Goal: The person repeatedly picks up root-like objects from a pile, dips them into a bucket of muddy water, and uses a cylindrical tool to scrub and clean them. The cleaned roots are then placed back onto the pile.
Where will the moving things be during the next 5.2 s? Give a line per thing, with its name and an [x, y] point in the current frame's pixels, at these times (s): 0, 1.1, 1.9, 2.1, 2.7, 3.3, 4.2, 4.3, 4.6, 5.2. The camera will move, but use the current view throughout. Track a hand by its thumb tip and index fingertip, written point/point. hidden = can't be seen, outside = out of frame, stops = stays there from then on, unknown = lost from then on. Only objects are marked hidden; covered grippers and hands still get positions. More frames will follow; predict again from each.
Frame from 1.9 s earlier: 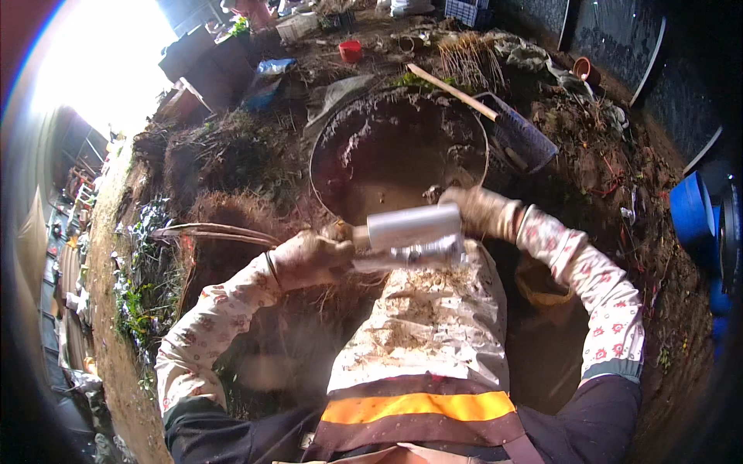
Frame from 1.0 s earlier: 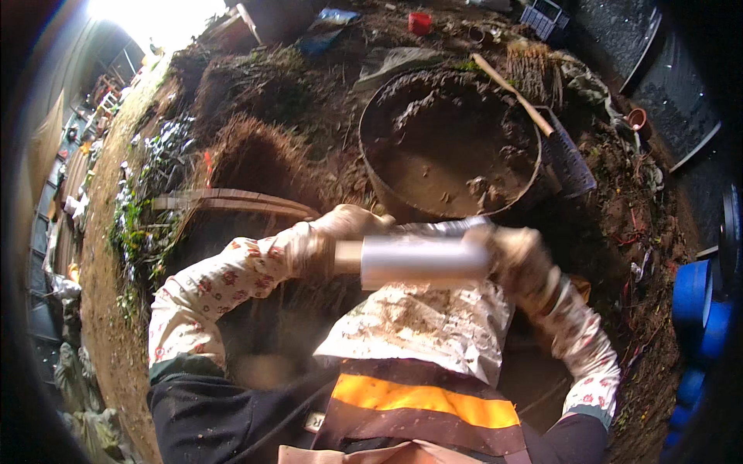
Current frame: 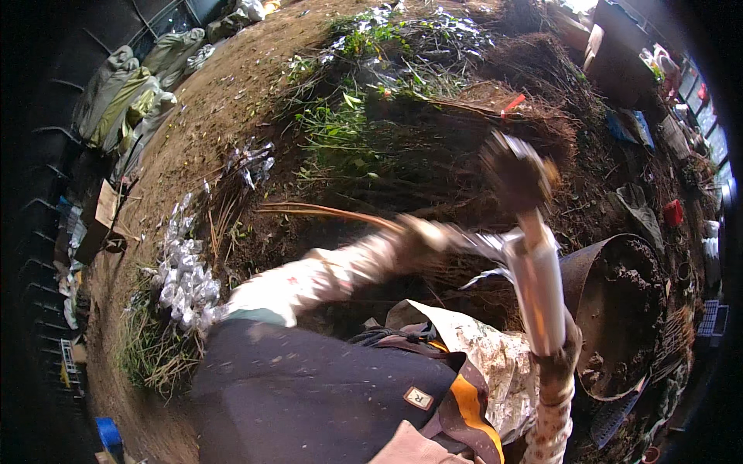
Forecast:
plastic wrap roll on a wooden stick: [539, 292] [481, 419] [498, 405] stops
bunch of bare-root saplings: hidden [451, 235] [453, 173] [486, 197] [559, 294] [561, 299] [560, 267] [574, 242] [586, 199] [584, 284]
left hand: [442, 240]/[454, 219] [450, 238]/[450, 233] [447, 200]/[447, 197] [474, 219]/[475, 212] [478, 225]/[476, 216] [532, 270]/[523, 291] [564, 269]/[562, 270] [588, 244]/[580, 258] [609, 196]/[601, 208] [583, 292]/[577, 289]
right hand: [540, 330]/[540, 311] [487, 448]/[499, 436] [541, 320]/[551, 300] [554, 240]/[554, 225] [597, 312]/[595, 300] [603, 307]/[598, 295] [552, 292]/[558, 280] [527, 282]/[540, 263] [512, 310]/[508, 301] [545, 429]/[557, 422]

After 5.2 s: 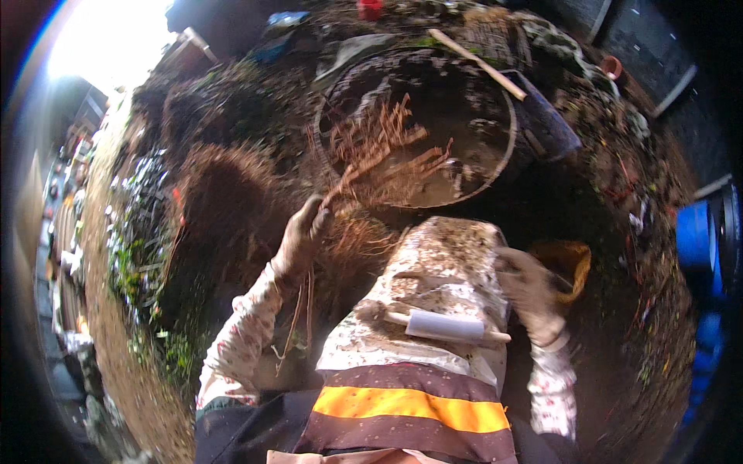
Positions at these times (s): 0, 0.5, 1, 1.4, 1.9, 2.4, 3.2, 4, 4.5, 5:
plastic wrap roll on a wooden stick: [445, 327] [445, 327] [445, 327] [443, 325] [437, 317] [445, 243] [375, 162] [426, 175] [438, 153] [448, 132]
bunch of bare-root saplings: [325, 203] [388, 247] [350, 154] [399, 182] [392, 187] [370, 202] [347, 186] [337, 119] [344, 127] [330, 176]
left hand: [330, 210]/[333, 209] [393, 258]/[390, 248] [361, 158]/[351, 147] [408, 229]/[401, 208] [371, 250]/[371, 222] [396, 187]/[399, 180] [373, 187]/[379, 184] [342, 126]/[345, 116] [355, 133]/[360, 128] [343, 181]/[343, 171]
right hand: [495, 278]/[498, 253] [435, 208]/[428, 221] [457, 240]/[444, 230] [498, 332]/[492, 321] [467, 337]/[471, 306] [461, 273]/[466, 256] [400, 184]/[412, 158] [466, 156]/[453, 144] [443, 139]/[439, 136] [463, 163]/[457, 157]

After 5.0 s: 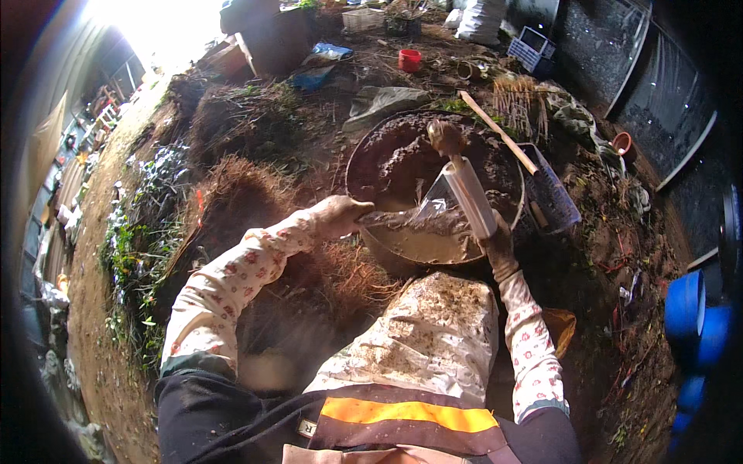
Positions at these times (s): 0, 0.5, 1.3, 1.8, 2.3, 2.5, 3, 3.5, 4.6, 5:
plastic wrap roll on a wooden stick: [469, 198] [415, 251] [412, 278] [392, 294] [440, 217] [404, 295] [363, 316] [449, 373] stops
bunch of bare-root saplings: [358, 217] [364, 218] [357, 243] [363, 264] [378, 255] [359, 244] [318, 259] [168, 427] hidden hidden
left hand: [370, 224]/[370, 215] [371, 226]/[383, 198] [357, 253]/[364, 243] [371, 269]/[373, 260] [377, 259]/[381, 249] [368, 252]/[378, 238] [375, 261]/[373, 250] [152, 400]/[151, 403] [298, 337]/[292, 330] [297, 335]/[295, 332]
right hand: [476, 228]/[471, 221] [456, 262]/[457, 246] [446, 268]/[441, 256] [445, 272]/[441, 263] [467, 246]/[470, 228] [453, 297]/[452, 271] [400, 342]/[400, 315] [483, 387]/[478, 366] [488, 392]/[486, 376] [482, 393]/[485, 377]

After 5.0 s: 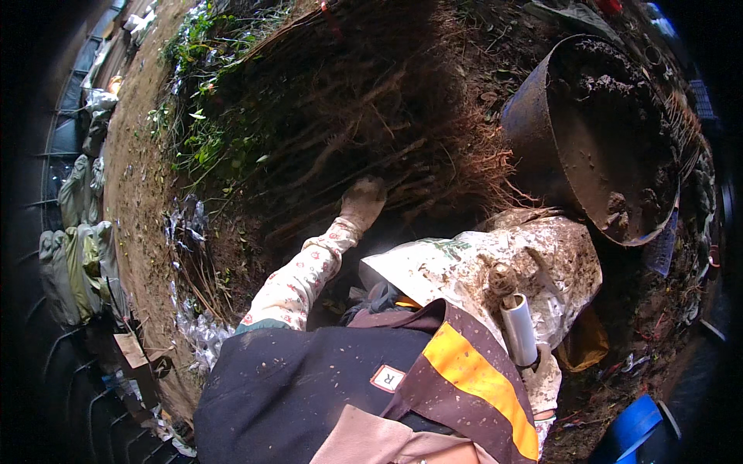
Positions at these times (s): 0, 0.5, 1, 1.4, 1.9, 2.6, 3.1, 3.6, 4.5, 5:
bunch of bare-root saplings: hidden hidden hidden hidden hidden [384, 180] [382, 105] [495, 163] [537, 158] [549, 173]
left hand: [378, 186]/[376, 181] [355, 152]/[355, 154] [368, 180]/[367, 170] [353, 188]/[353, 174] [369, 190]/[373, 183] [389, 181]/[388, 173] [359, 139]/[362, 148] [445, 159]/[463, 156] [537, 159]/[539, 153] [537, 183]/[536, 175]
right hand: [526, 363]/[538, 350] [525, 365]/[538, 350] [527, 364]/[540, 349] [526, 362]/[539, 347] [528, 363]/[539, 348] [530, 366]/[541, 350] [531, 242]/[542, 204] [494, 144]/[487, 139] [564, 157]/[557, 152] [570, 174]/[560, 169]

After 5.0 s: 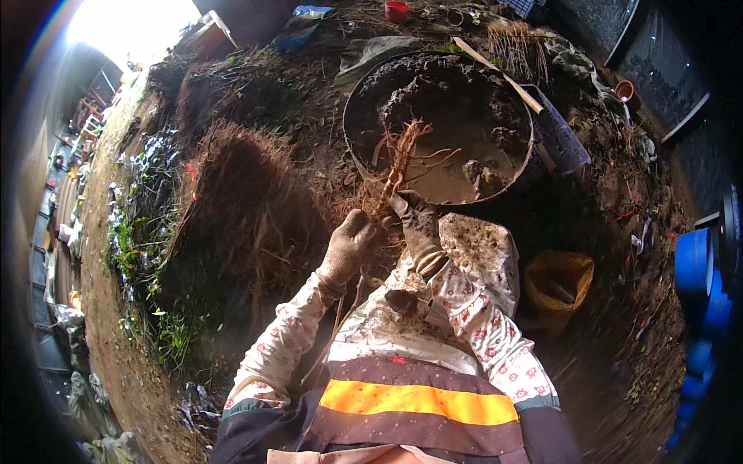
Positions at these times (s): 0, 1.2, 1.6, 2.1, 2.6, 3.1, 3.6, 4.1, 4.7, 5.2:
plastic wrap roll on a wooden stick: hidden [458, 314] [458, 310] [462, 305] [459, 303] [459, 305] [454, 310] [455, 308] [445, 190] [487, 173]
bunch of bare-root saplings: [381, 209] [386, 183] [373, 183] [393, 191] [387, 189] [377, 187] [376, 146] [398, 187] [388, 192] [387, 152]
left hand: [375, 224]/[375, 218] [399, 191]/[391, 195] [429, 192]/[423, 194] [432, 193]/[427, 194] [431, 194]/[427, 194] [422, 189]/[419, 190] [411, 178]/[405, 177] [405, 192]/[402, 193] [400, 194]/[402, 196] [401, 155]/[396, 151]
right hand: [394, 196]/[390, 198] [492, 346]/[499, 320] [475, 337]/[493, 303] [462, 298]/[475, 261] [463, 299]/[475, 262] [463, 306]/[474, 270] [472, 342]/[486, 307] [480, 336]/[485, 306] [466, 233]/[460, 226] [481, 213]/[474, 217]

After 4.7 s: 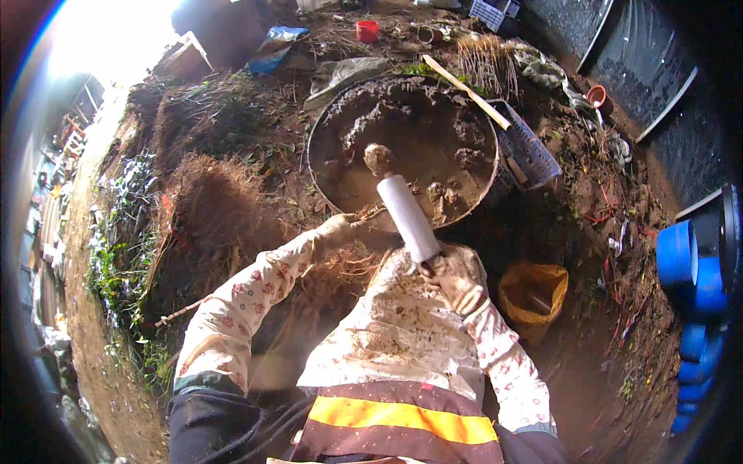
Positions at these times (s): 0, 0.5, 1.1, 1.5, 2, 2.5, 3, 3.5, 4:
plastic wrap roll on a wooden stick: [407, 218] [448, 200] [496, 266] [469, 240] [394, 186] [388, 186] [419, 201] [383, 200] [371, 233]
bunch of bare-root saplings: [354, 220] [352, 181] [376, 204] [366, 226] [353, 213] [349, 199] [327, 153] [331, 174] [339, 190]
left hand: [366, 223]/[369, 223] [365, 184]/[361, 179] [395, 220]/[388, 214] [373, 228]/[372, 229] [380, 190]/[380, 211] [369, 198]/[366, 205] [329, 158]/[331, 152] [339, 177]/[345, 172] [352, 194]/[351, 185]
right hand: [431, 258]/[426, 251] [444, 238]/[438, 242] [488, 302]/[483, 300] [468, 276]/[470, 261] [396, 222]/[403, 215] [411, 202]/[411, 191] [463, 185]/[450, 171] [427, 195]/[425, 180] [406, 229]/[392, 211]

